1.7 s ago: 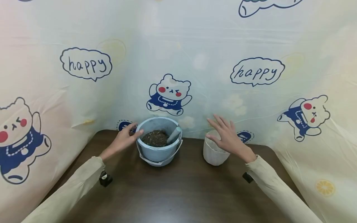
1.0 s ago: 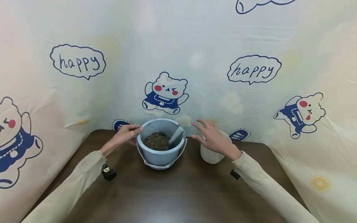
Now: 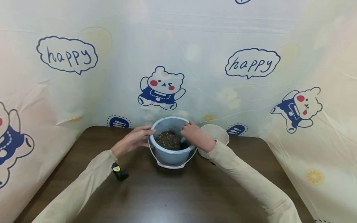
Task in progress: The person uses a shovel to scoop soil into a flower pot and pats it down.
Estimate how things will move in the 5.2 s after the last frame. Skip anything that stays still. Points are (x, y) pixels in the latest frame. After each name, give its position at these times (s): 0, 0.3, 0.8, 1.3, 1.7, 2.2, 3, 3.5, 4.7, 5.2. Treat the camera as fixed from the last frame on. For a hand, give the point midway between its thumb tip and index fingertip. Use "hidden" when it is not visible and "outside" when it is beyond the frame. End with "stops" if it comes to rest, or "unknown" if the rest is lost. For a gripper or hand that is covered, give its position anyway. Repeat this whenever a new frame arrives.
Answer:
small light blue shovel: (184, 139) (185, 138) (189, 136) (194, 133) (201, 127) (214, 123) (229, 133) (228, 131) (205, 129) (197, 127)
right hand: (182, 135) (184, 133) (189, 132) (195, 130) (203, 125) (217, 122) (231, 132) (233, 127) (205, 125) (194, 123)

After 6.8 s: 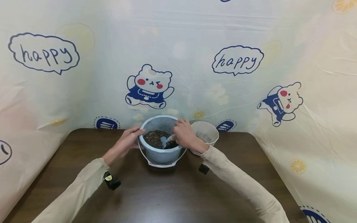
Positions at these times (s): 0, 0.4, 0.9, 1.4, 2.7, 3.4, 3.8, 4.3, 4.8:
small light blue shovel: (168, 139) (169, 141) (168, 140) (169, 137) (185, 126) (204, 123) (212, 125) (218, 129) (218, 128)
right hand: (167, 138) (168, 140) (167, 139) (170, 136) (189, 125) (209, 123) (217, 125) (220, 129) (224, 122)

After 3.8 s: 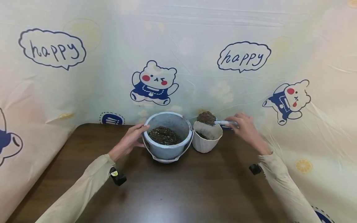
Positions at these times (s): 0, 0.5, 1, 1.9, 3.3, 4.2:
small light blue shovel: (216, 122) (222, 127) (222, 125) (206, 113) (171, 128) (168, 134)
right hand: (221, 123) (225, 126) (228, 120) (212, 113) (172, 121) (169, 132)

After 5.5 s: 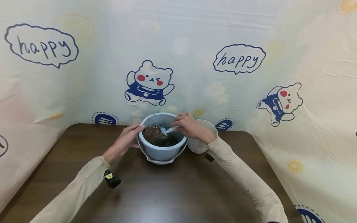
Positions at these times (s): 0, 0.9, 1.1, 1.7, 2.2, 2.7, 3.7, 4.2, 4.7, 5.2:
small light blue shovel: (167, 131) (176, 125) (179, 123) (192, 121) (207, 121) (213, 127) (213, 123) (212, 121) (202, 115) (187, 123)
right hand: (167, 130) (178, 124) (182, 123) (195, 121) (211, 122) (216, 126) (218, 119) (217, 118) (207, 114) (193, 122)

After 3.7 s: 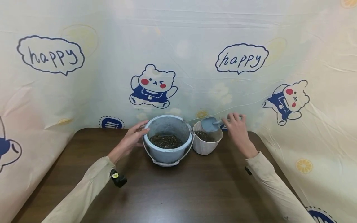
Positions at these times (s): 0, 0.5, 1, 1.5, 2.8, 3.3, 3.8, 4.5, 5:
small light blue shovel: (218, 124) (216, 122) (205, 116) (191, 124) (175, 127) (170, 133) (170, 135) (168, 140) (167, 142)
right hand: (222, 120) (221, 119) (211, 115) (197, 123) (179, 122) (171, 126) (170, 129) (166, 137) (165, 139)

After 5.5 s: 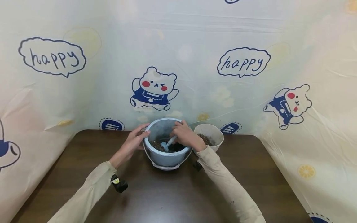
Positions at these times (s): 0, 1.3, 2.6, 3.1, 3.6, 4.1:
small light blue shovel: (168, 144) (174, 136) (196, 124) (213, 122) (222, 124) (221, 122)
right hand: (166, 143) (175, 134) (199, 123) (218, 122) (228, 122) (223, 120)

